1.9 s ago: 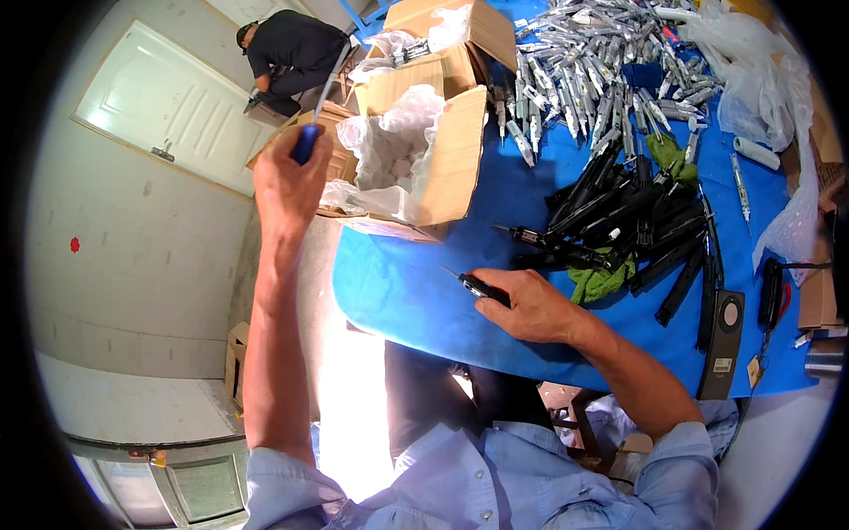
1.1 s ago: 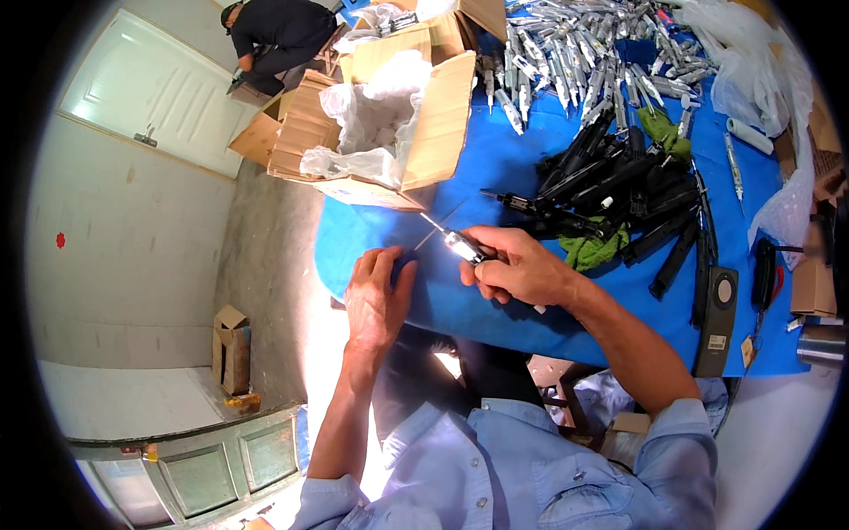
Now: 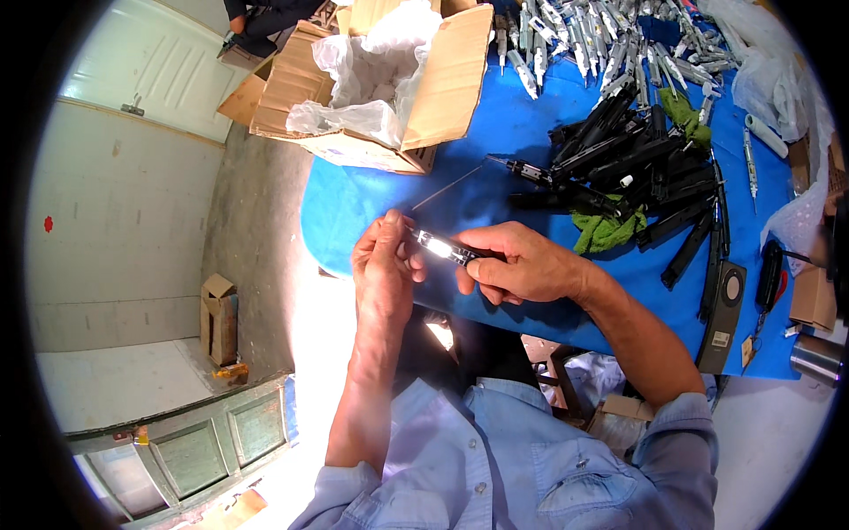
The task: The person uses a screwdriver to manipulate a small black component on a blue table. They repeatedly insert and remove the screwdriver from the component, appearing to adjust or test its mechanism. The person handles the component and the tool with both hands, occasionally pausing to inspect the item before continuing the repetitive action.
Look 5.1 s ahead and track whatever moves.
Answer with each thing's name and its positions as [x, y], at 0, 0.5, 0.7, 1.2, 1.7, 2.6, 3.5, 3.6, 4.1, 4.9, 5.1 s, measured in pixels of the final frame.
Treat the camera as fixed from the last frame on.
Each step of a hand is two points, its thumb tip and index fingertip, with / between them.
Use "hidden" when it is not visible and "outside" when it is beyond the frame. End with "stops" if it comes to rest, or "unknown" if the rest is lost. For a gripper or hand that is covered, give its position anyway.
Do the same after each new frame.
black pen-shaped component housing: [480, 257] [475, 258] [477, 257] [483, 243] [478, 260] [535, 275] hidden hidden hidden hidden hidden
small silver insert with metal pin: [430, 242] [426, 243] [426, 242] [449, 230] [441, 234] [427, 317] hidden hidden hidden [438, 355] [431, 355]
left hand: [388, 212]/[408, 227] [396, 217]/[415, 230] [397, 218]/[416, 228] [416, 217]/[434, 233] [452, 253]/[458, 270] [432, 322]/[432, 332] [406, 315]/[402, 326] [412, 310]/[408, 322] [420, 312]/[415, 324] [457, 323]/[448, 331] [462, 319]/[453, 326]
right hand: [475, 270]/[466, 282] [477, 271]/[464, 281] [474, 269]/[461, 279] [470, 255]/[455, 252] [471, 271]/[453, 250] [535, 283]/[520, 258] unknown

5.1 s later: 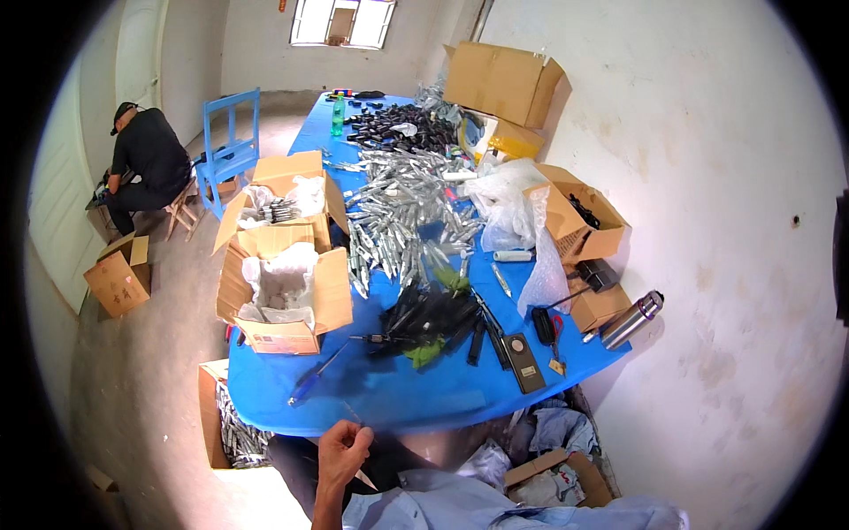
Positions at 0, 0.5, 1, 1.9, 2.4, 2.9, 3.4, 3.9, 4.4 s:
small silver insert with metal pin: [358, 464] [353, 472] [365, 454] [389, 414] [324, 288] [293, 202] [285, 215] hidden hidden
left hand: [367, 431]/[363, 440] [362, 438]/[359, 445] [385, 441]/[374, 446] [381, 427]/[372, 423] [266, 392]/[261, 392] [261, 398]/[252, 386] [269, 402]/[253, 392] [258, 399]/[251, 388] [248, 382]/[243, 380]
right hand: [496, 479]/[496, 479] [484, 453]/[485, 456] [454, 432]/[450, 433] [403, 403]/[399, 400] [390, 252]/[391, 250] [294, 199]/[299, 201] [293, 213]/[292, 217] [301, 189]/[305, 191] [448, 338]/[447, 337]

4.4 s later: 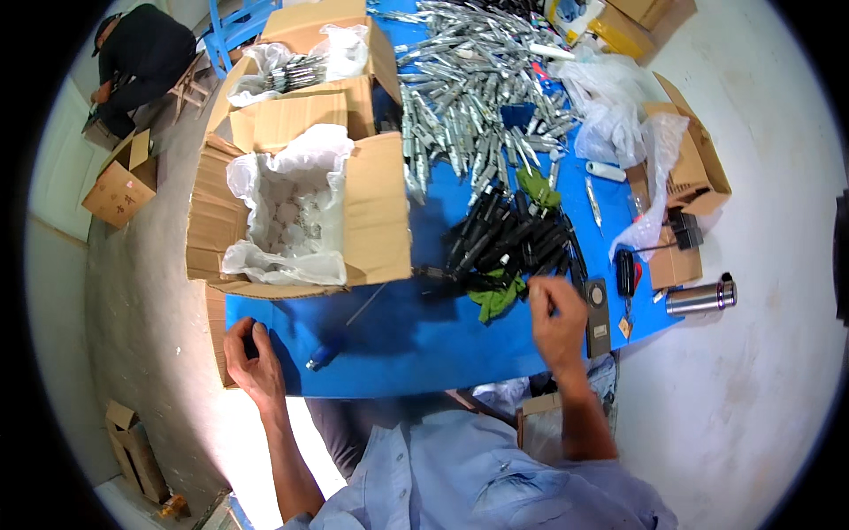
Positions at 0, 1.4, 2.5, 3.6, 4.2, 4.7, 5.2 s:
blue-handled screwdriver: [341, 333] [341, 333] [341, 333] [354, 382] [409, 448] [384, 441] [391, 448]
black pen-shaped component with metal tip: [448, 276] [448, 276] [455, 355] [436, 370] [435, 383] [449, 352] [400, 348]
left hand: [255, 327]/[249, 321] [246, 315]/[238, 309] [254, 312]/[245, 306] [350, 395]/[342, 383] [399, 459]/[391, 444] [381, 455]/[369, 437] [397, 466]/[378, 446]
right hand: [534, 286]/[532, 284] [520, 329]/[521, 321] [477, 368]/[478, 363] [439, 391]/[425, 392] [441, 402]/[427, 387] [459, 349]/[433, 337] [398, 336]/[371, 336]

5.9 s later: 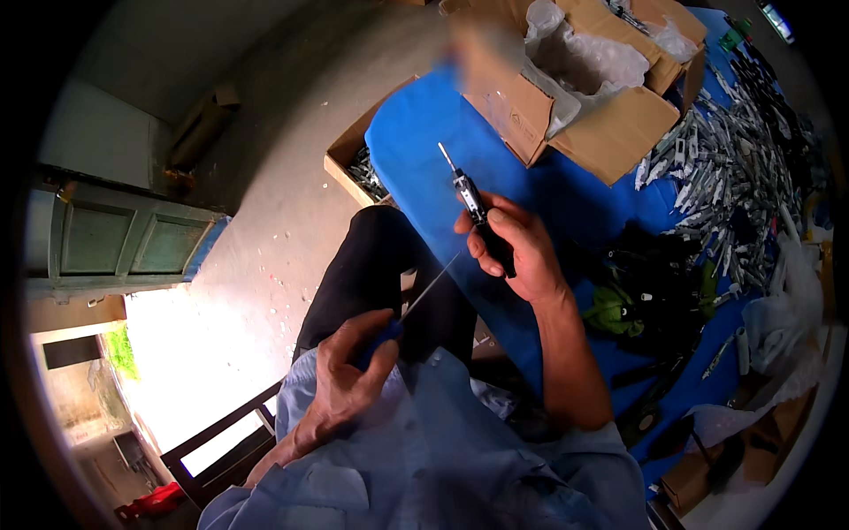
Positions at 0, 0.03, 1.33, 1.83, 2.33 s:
blue-handled screwdriver: [405, 315] [406, 317] [418, 297] stops
left hand: [391, 349]/[386, 314] [392, 350]/[386, 315] [397, 325]/[400, 295] stops

